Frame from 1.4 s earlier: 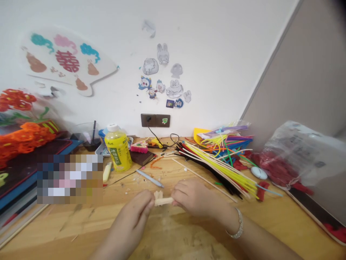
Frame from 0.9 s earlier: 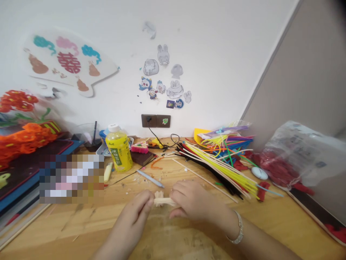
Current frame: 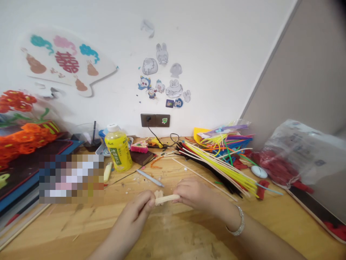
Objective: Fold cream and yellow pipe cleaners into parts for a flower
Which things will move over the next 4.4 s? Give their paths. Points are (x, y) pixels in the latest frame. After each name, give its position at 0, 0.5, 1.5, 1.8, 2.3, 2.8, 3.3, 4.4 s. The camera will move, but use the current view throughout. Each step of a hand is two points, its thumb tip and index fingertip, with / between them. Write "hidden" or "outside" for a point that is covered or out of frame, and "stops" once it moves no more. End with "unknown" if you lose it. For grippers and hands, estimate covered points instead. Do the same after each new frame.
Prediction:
folded cream pipe cleaner: (167, 199) (166, 198) (167, 206) (168, 202) (171, 200) (170, 199) (169, 208) (165, 206)
left hand: (157, 199)/(152, 213) (157, 198)/(152, 213) (161, 203)/(155, 217) (163, 210)/(164, 218) (169, 210)/(163, 231) (166, 209)/(167, 224) (168, 210)/(173, 225) (169, 212)/(172, 230)
right hand: (173, 201)/(175, 201) (174, 200)/(179, 200) (168, 212)/(160, 204) (172, 200)/(161, 199) (170, 199)/(165, 200) (167, 197)/(164, 201) (171, 204)/(166, 200) (162, 202)/(165, 214)

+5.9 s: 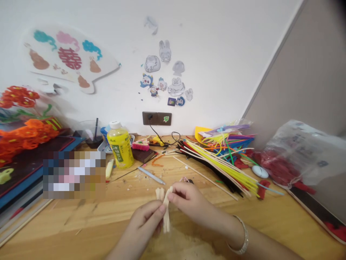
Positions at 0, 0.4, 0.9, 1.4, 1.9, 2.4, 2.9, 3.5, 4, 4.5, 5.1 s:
folded cream pipe cleaner: (167, 209) (169, 207) (167, 206) (165, 207) (164, 204) (164, 204) (165, 203) (165, 204) (163, 200) (163, 194) (163, 193)
left hand: (171, 204)/(163, 228) (170, 203)/(164, 216) (168, 201)/(164, 212) (166, 203)/(163, 219) (169, 202)/(164, 207) (165, 196)/(159, 203) (163, 196)/(159, 198) (163, 204)/(166, 210) (160, 205)/(161, 211) (163, 199)/(162, 202) (160, 192)/(159, 192)
right hand: (167, 196)/(174, 205) (168, 195)/(174, 204) (166, 201)/(165, 207) (167, 208)/(167, 212) (166, 208)/(167, 211) (165, 206)/(164, 214) (170, 198)/(176, 214) (163, 205)/(166, 206) (167, 201)/(164, 203) (171, 192)/(166, 195) (169, 194)/(162, 194)

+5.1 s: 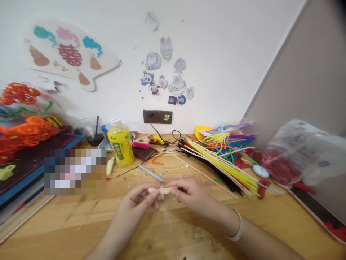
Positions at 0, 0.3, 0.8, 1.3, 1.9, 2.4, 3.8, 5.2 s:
folded cream pipe cleaner: (163, 191) (167, 192) (171, 193) (171, 192) (167, 209) hidden (165, 202) (164, 194)
left hand: (160, 190)/(160, 189) (158, 190)/(157, 197) (172, 202)/(167, 215) (173, 202)/(171, 216) (169, 199)/(169, 217) (168, 199)/(166, 216) (164, 208)/(167, 217) (164, 196)/(164, 208)
right hand: (170, 192)/(162, 192) (172, 201)/(166, 191) (172, 190)/(169, 191) (167, 191)/(172, 201) (168, 205)/(164, 201) (166, 202)/(165, 203) (166, 199)/(168, 208) (167, 195)/(170, 197)

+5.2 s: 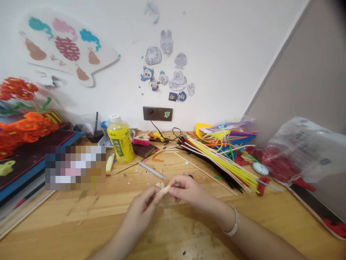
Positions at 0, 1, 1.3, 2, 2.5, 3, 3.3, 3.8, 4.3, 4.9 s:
left hand: (164, 193)/(164, 204) (161, 195)/(165, 185) (161, 198)/(168, 185) (160, 193)/(163, 195) (161, 192)/(163, 187) (160, 194)/(159, 184) (160, 194)/(161, 188) (160, 194)/(161, 184) (162, 200)/(161, 190) (165, 191)/(161, 185)
right hand: (166, 191)/(170, 194) (171, 188)/(168, 192) (166, 187)/(162, 190) (164, 192)/(165, 196) (165, 192)/(162, 186) (167, 189)/(162, 187) (167, 191)/(161, 188) (167, 189)/(164, 187) (168, 195)/(161, 193) (167, 189)/(163, 190)

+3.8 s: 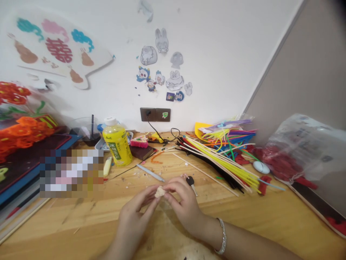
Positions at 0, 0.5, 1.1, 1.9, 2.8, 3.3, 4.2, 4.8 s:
folded cream pipe cleaner: (161, 193) (160, 198) (161, 191) (163, 201) (157, 206) stops
bunch of folded cream pipe cleaners: (159, 191) (159, 196) (160, 189) (160, 197) (154, 202) stops
long cream pipe cleaner: (205, 173) (205, 173) (205, 173) (197, 166) (153, 196) (169, 217) (161, 221) (162, 225)
left hand: (159, 198)/(159, 188) (161, 204)/(160, 194) (163, 194)/(160, 188) (160, 195)/(158, 191) unknown
right hand: (165, 193)/(162, 191) (167, 199)/(160, 197) (166, 193)/(162, 193) (201, 165)/(197, 167) (192, 174)/(192, 175) (165, 198)/(159, 196) (161, 204)/(158, 214) (162, 204)/(153, 203)

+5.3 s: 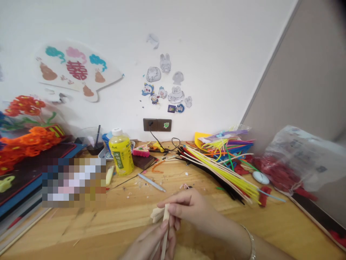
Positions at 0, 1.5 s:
long cream pipe cleaner: (165, 233) (177, 205)
left hand: (172, 217)/(177, 233) (162, 217)/(161, 239)
right hand: (165, 209)/(156, 210) (190, 179)/(187, 188)

